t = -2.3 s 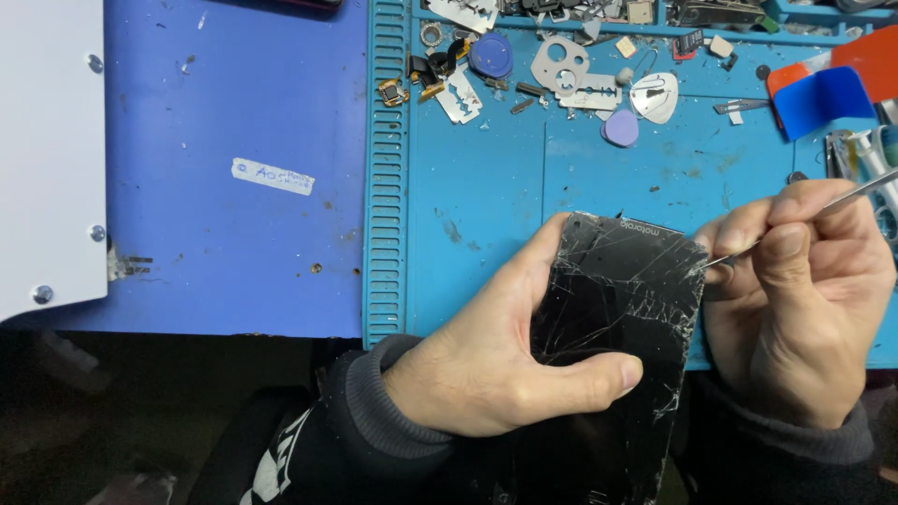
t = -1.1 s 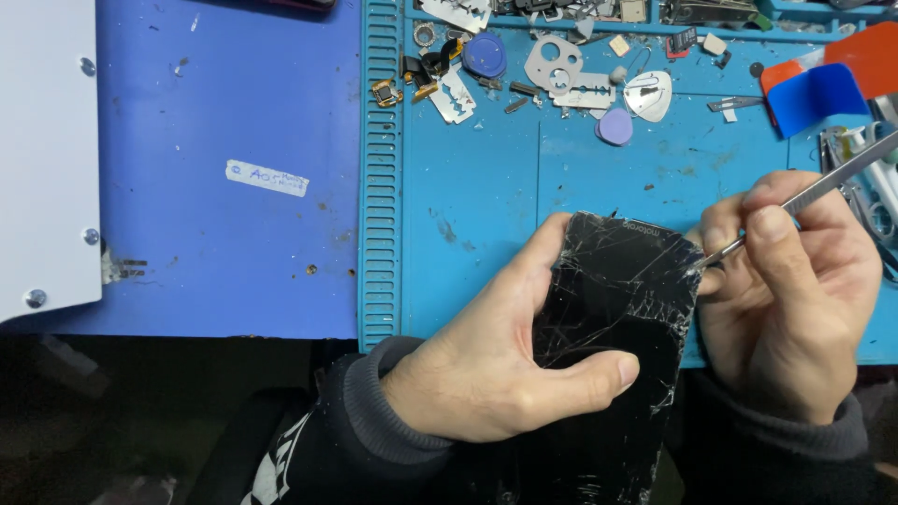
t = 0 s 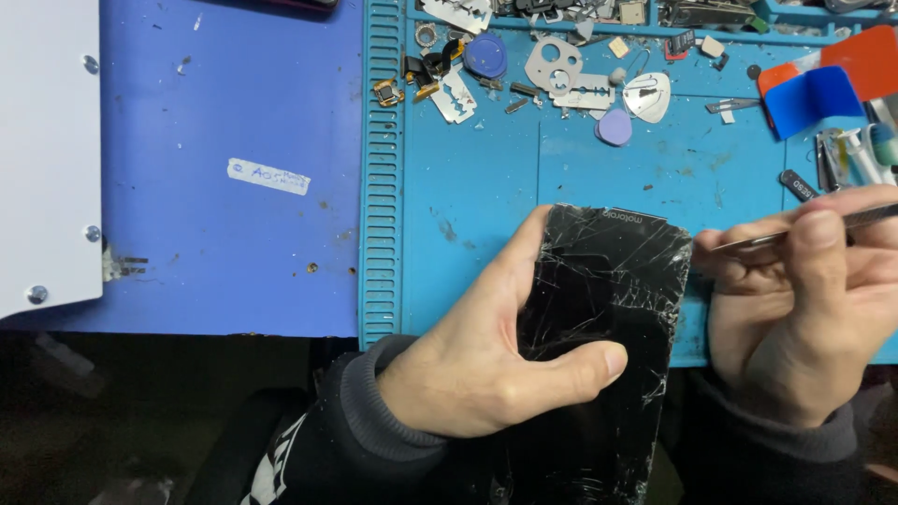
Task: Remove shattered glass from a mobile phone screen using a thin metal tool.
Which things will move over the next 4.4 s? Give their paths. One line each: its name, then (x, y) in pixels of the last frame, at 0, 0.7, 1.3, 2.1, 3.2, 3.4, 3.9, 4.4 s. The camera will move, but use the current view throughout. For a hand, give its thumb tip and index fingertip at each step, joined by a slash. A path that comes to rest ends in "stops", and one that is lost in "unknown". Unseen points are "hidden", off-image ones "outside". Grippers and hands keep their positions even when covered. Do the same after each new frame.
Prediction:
cracked black Motorola phone screen: (592, 361) (606, 364) (605, 367) (606, 365) (604, 361) (604, 364) (606, 386) (599, 377)
metal scalpel: (833, 223) (828, 228) (824, 230) (809, 220) (862, 254) (830, 255) (859, 314) (891, 341)
left hand: (609, 360)/(635, 229) (613, 376)/(606, 209) (615, 380)/(621, 218) (614, 375)/(612, 213) (618, 368)/(610, 199) (617, 369)/(603, 199) (619, 385)/(646, 249) (628, 390)/(640, 256)
right hand: (828, 219)/(832, 204) (825, 231)/(825, 211) (809, 235)/(818, 214) (784, 224)/(787, 215) (880, 258)/(842, 235) (836, 253)/(835, 238) (805, 298)/(853, 280) (792, 297)/(854, 290)

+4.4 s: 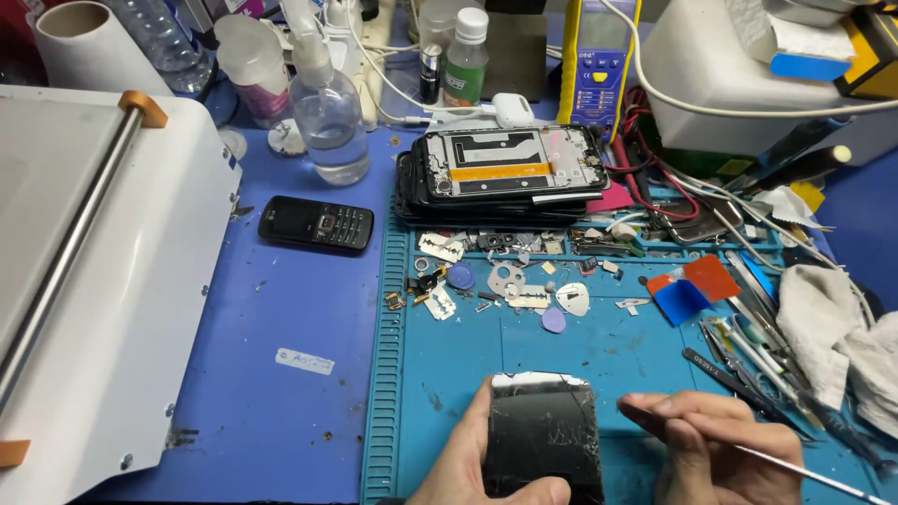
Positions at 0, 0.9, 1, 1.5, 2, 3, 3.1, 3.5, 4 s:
cracked black Motorola phone screen: (543, 484) (542, 449) (538, 443) (538, 429) (538, 430) (542, 446) (543, 450) (551, 455) (539, 457)
metal scalpel: (751, 452) (717, 463) (711, 464) (692, 454) (700, 447) (670, 424) (661, 422) (645, 420) (655, 429)
left hand: (561, 489)/(557, 392) (550, 443)/(540, 344) (546, 442)/(531, 338) (541, 426)/(539, 338) (541, 428)/(525, 336) (553, 447)/(551, 358) (553, 454)/(553, 360) (517, 436)/(523, 366) (551, 460)/(551, 368)
right hand: (680, 424)/(715, 415) (674, 432)/(691, 428) (678, 436)/(696, 430) (654, 432)/(680, 426) (664, 433)/(699, 421) (641, 380)/(621, 387) (619, 404)/(614, 388) (611, 401)/(606, 416) (606, 409)/(606, 411)

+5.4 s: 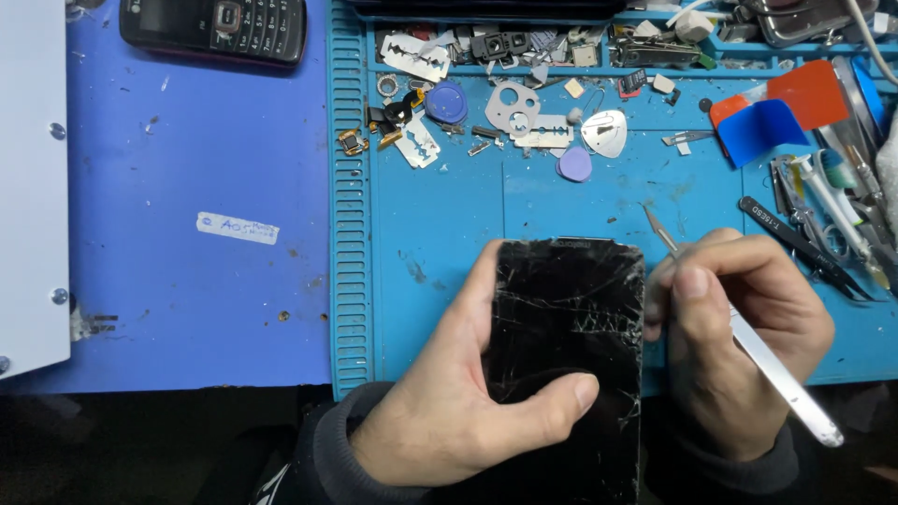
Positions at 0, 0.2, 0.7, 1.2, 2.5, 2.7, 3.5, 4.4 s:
cracked black Motorola phone screen: (564, 386) (567, 387) (563, 381) (568, 370) stops
metal scalpel: (735, 323) (736, 324) (809, 263) (797, 266) (786, 260) (810, 249) (790, 269) (775, 268)
left hand: (574, 394)/(556, 215) (576, 396)/(570, 228) (576, 389)/(567, 220) (576, 381)/(572, 220) (574, 371)/(570, 222) (576, 374)/(579, 224) stops
right hand: (684, 272)/(687, 285) (665, 281)/(728, 261) (820, 269)/(854, 211) (818, 260)/(827, 235) (801, 253)/(810, 232) (838, 266)/(822, 235) (825, 271)/(816, 238) (784, 259)/(798, 228)

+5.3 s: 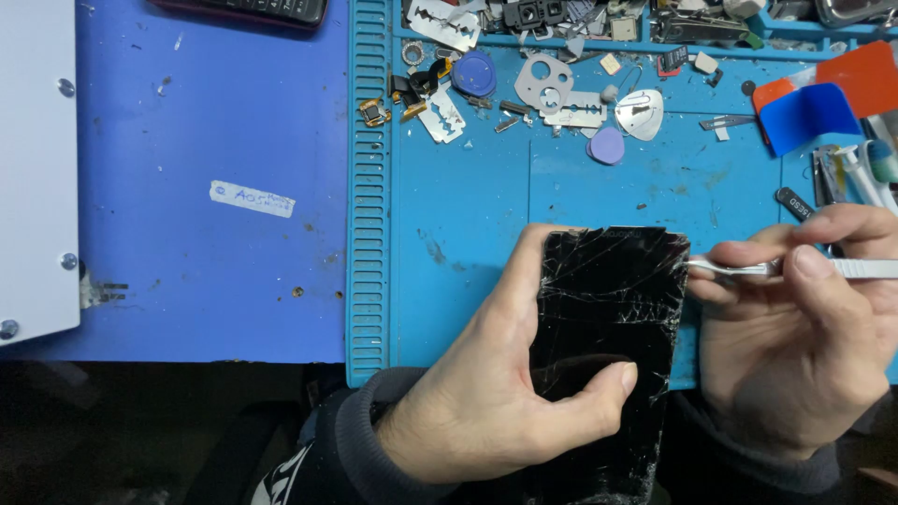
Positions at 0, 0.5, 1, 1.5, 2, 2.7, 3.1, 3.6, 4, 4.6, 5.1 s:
metal scalpel: (814, 268) (807, 260) (837, 252) (837, 261) (836, 263) (834, 263) (827, 260) (830, 258) (826, 255) (829, 244) (820, 292)
left hand: (617, 381)/(624, 236) (617, 374)/(620, 245) (612, 371)/(601, 194) (616, 377)/(613, 217) (615, 382)/(625, 225) (620, 378)/(622, 225) (619, 384)/(628, 236) (623, 379)/(631, 240) (619, 381)/(630, 243) (624, 381)/(624, 206) (623, 353)/(612, 208)
right hand: (817, 261)/(829, 220) (787, 255)/(796, 211) (846, 252)/(852, 237) (846, 248)/(856, 233) (853, 260)/(855, 233) (846, 261)/(849, 233) (828, 246)/(842, 231) (829, 254)/(836, 235) (812, 243)/(839, 227) (807, 237)/(824, 222) (794, 266)/(841, 259)

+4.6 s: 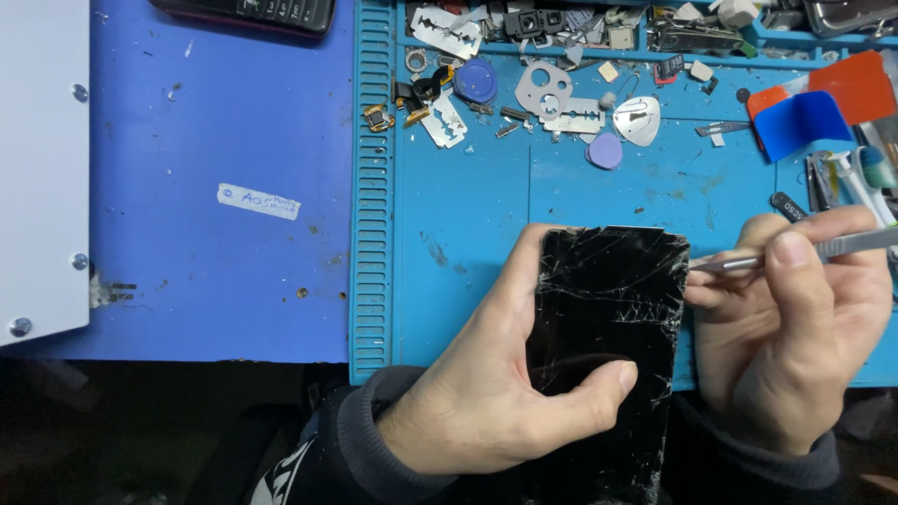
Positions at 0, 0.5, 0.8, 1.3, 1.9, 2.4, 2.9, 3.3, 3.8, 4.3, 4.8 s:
cracked black Motorola phone screen: (602, 369) (598, 356) (601, 350) (618, 344) (606, 354) (610, 356) (622, 350) (627, 351) (630, 353) (638, 365) (619, 349)
metal scalpel: (814, 251) (807, 298) (835, 288) (867, 271) outside outside (892, 270) (886, 285) outside outside (854, 264)
left hand: (616, 380)/(613, 214) (615, 353)/(602, 215) (618, 354)/(601, 212) (637, 355)/(626, 189) (636, 361)/(624, 218) (636, 368)/(621, 215) (643, 364)/(648, 212) (648, 367)/(637, 201) (646, 367)/(649, 214) (654, 373)/(653, 212) (634, 354)/(657, 212)
right hand: (792, 244)/(808, 230) (781, 273)/(826, 266) (824, 270)/(827, 262) (822, 243)/(855, 231) (895, 269)/(816, 245) outside/(861, 281) (841, 257)/(850, 229) (827, 256)/(825, 240) outside/(892, 246) outside/(848, 250) outside/(836, 241)

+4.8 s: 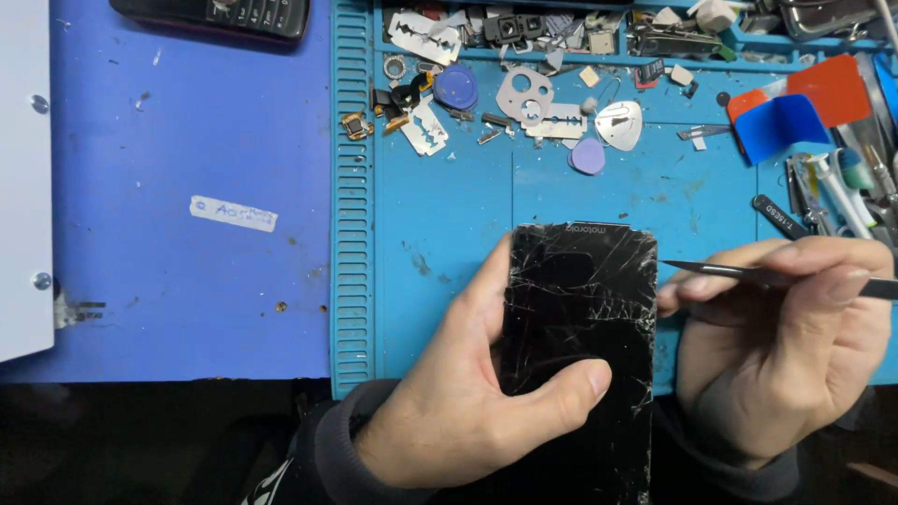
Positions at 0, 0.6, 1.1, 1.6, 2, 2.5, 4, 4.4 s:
metal scalpel: (807, 281) (802, 277) (804, 276) (814, 278) (806, 281) (815, 273) (788, 295) (786, 291)
left hand: (591, 378)/(612, 237) (590, 368)/(601, 222) (585, 367)/(594, 212) (591, 372)/(606, 230) (591, 376)/(604, 220) (588, 379)/(599, 223) stops
right hand: (856, 282)/(791, 257) (863, 271)/(813, 256) (864, 269)/(809, 255) (864, 271)/(819, 256) (862, 274)/(806, 262) (863, 273)/(817, 251) (862, 308)/(780, 285) (853, 301)/(778, 287)

